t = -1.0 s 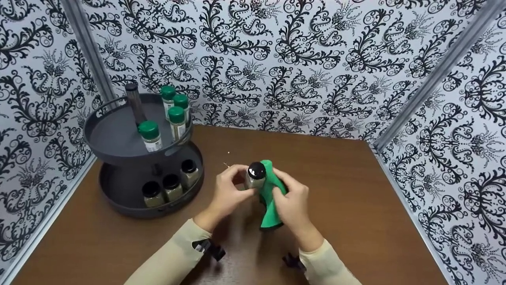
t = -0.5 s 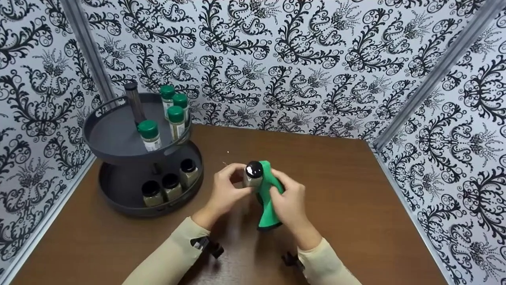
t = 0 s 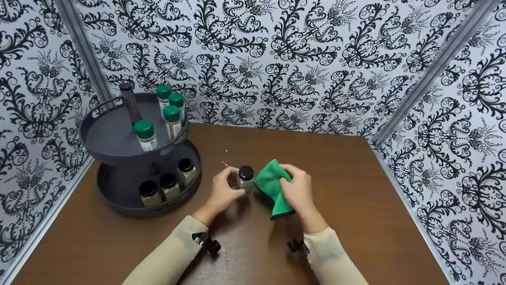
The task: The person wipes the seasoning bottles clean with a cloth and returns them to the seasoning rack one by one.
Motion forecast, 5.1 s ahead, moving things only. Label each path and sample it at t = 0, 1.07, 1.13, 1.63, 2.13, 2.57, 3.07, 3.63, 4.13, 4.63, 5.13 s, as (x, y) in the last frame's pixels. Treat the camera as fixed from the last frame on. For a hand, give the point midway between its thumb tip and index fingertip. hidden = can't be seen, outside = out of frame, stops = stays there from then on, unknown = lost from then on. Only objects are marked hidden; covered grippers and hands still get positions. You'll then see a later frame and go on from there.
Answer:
black-capped glass seasoning bottle: (246, 178) (236, 168) (236, 169) (237, 169) (236, 182) (175, 207) (122, 194) (128, 190) stops
green cleaning cloth: (274, 187) (252, 205) (251, 206) (253, 202) (244, 220) (266, 198) (264, 199) (261, 201) (261, 201) (264, 198) (272, 203)
left hand: (246, 185) (241, 174) (242, 174) (241, 172) (237, 184) (181, 213) (122, 201) (128, 193) (128, 197) (132, 204) (239, 203)

